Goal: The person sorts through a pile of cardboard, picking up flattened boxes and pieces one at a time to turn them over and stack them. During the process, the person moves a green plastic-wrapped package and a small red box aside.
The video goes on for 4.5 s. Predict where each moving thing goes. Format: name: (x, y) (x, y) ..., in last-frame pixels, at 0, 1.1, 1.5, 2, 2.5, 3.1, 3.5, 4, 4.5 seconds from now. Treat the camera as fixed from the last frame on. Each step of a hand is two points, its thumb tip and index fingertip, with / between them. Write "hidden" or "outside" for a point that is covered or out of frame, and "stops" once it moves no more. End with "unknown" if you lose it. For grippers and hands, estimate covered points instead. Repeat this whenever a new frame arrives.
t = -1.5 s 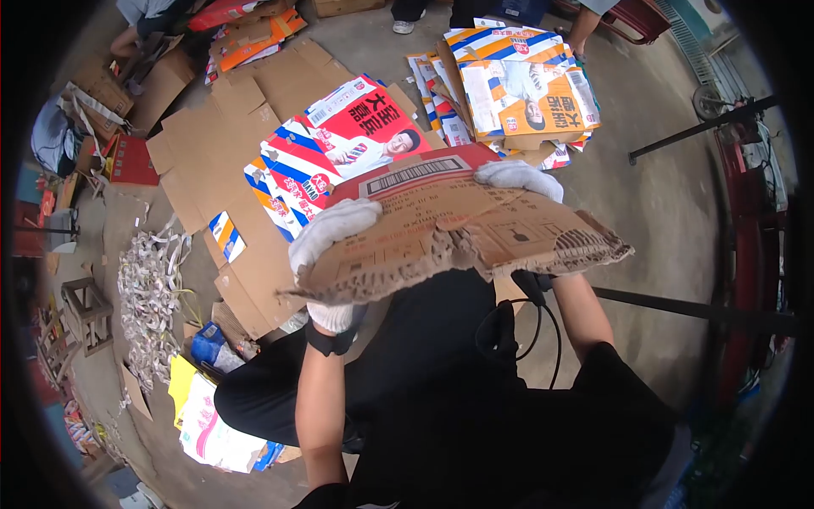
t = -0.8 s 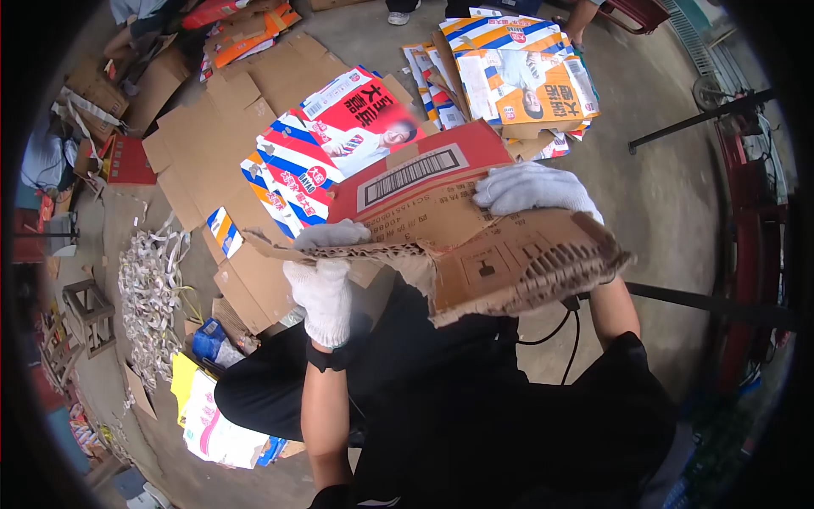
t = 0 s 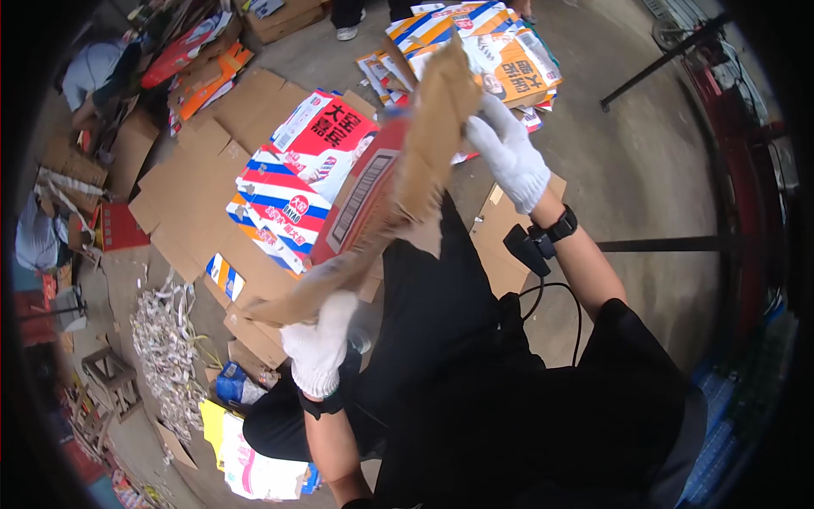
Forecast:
torn brown and red cardboard piece with barcode: (388, 204) (407, 149) (374, 148) (319, 228) (291, 221) (273, 280) (290, 304) (249, 297) (274, 331)
left hand: (341, 292)/(321, 268) (475, 234)/(451, 160) (466, 199)/(394, 142) (227, 264)/(217, 237) (209, 301)/(205, 282) (182, 345)/(132, 331) (253, 368)/(233, 347) (195, 365)/(174, 330) (241, 383)/(197, 348)
right hand: (464, 130)/(461, 109) (484, 177)/(457, 131) (458, 191)/(445, 153) (378, 141)/(373, 118) (455, 147)/(426, 137) (330, 240)/(338, 209) (329, 243)/(313, 187) (315, 226)/(298, 197) (321, 357)/(288, 312)

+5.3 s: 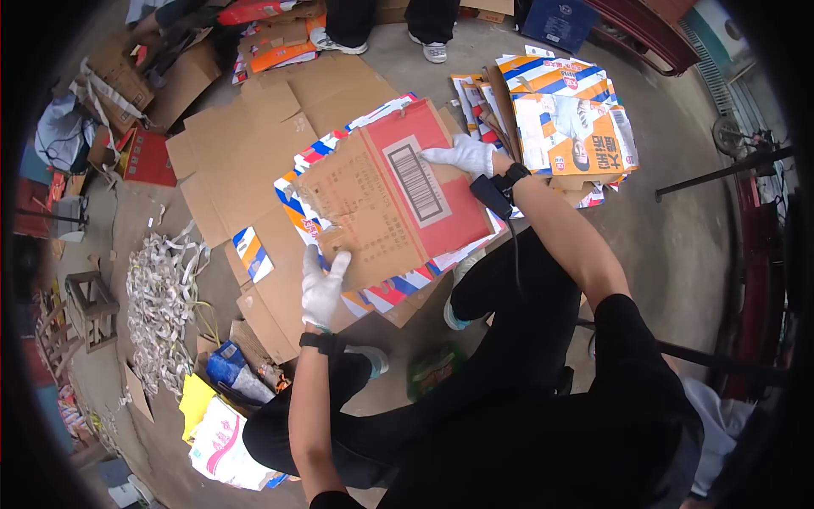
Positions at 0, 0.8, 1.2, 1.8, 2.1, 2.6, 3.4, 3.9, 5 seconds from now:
torn brown and red cardboard piece with barcode: (388, 197) (420, 202) (399, 194) (385, 193) (383, 192) (383, 200) (383, 200) (383, 200) hidden
large flattened orange and blue striped box with brown inside: (235, 197) (235, 197) (235, 197) (235, 197) (235, 197) (235, 197) (226, 200) (169, 177) (290, 216)
left hand: (342, 256)/(322, 245) (381, 245)/(378, 246) (366, 237)/(365, 235) (356, 239)/(345, 235) (376, 242)/(353, 215) (331, 250)/(307, 239) (245, 254)/(244, 262) (143, 239)/(148, 252) (220, 317)/(233, 285)
right hand: (421, 158)/(424, 152) (452, 186)/(459, 163) (444, 198)/(448, 179) (420, 225)/(406, 193) (416, 224)/(393, 197) (408, 224)/(394, 203) (407, 224)/(395, 203) (405, 220)/(395, 202) (479, 154)/(448, 124)

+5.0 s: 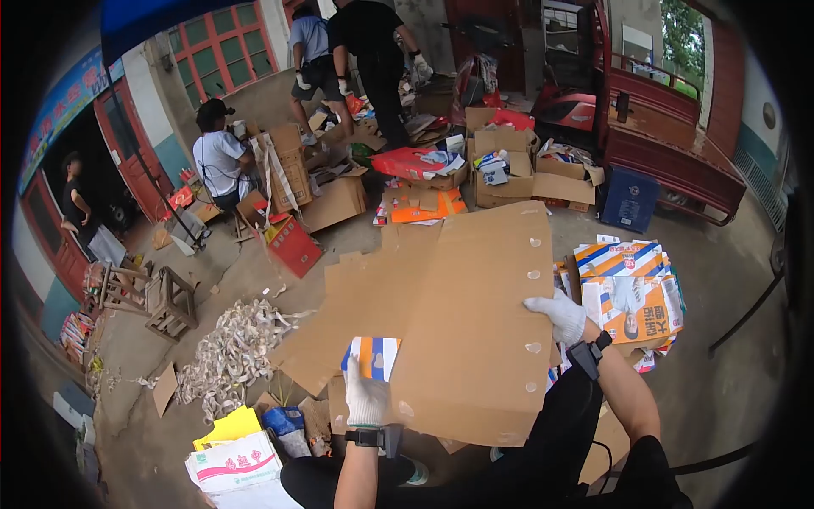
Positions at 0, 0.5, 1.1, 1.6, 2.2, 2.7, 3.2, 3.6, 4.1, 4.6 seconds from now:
large flattened orange and blue striped box with brown inside: (426, 318) (418, 311) (346, 290) (438, 298) (422, 302) (439, 320) (429, 311) (433, 310) (382, 287) (382, 301)
left hand: (350, 359)/(364, 348) (324, 354)/(337, 345) (284, 362)/(271, 340) (291, 391)/(298, 357) (301, 382)/(315, 376) (332, 380)/(341, 376) (320, 426)/(326, 401) (323, 407)/(326, 386) (318, 405)/(303, 381) (389, 387)/(379, 363)
right hand: (527, 303)/(516, 289) (546, 309)/(535, 286) (531, 283)/(514, 270) (536, 273)/(520, 267) (540, 288)/(525, 282) (563, 294)/(550, 284) (596, 299)/(581, 289) (606, 314)/(595, 303) (517, 303)/(532, 269) (392, 372)/(387, 338)

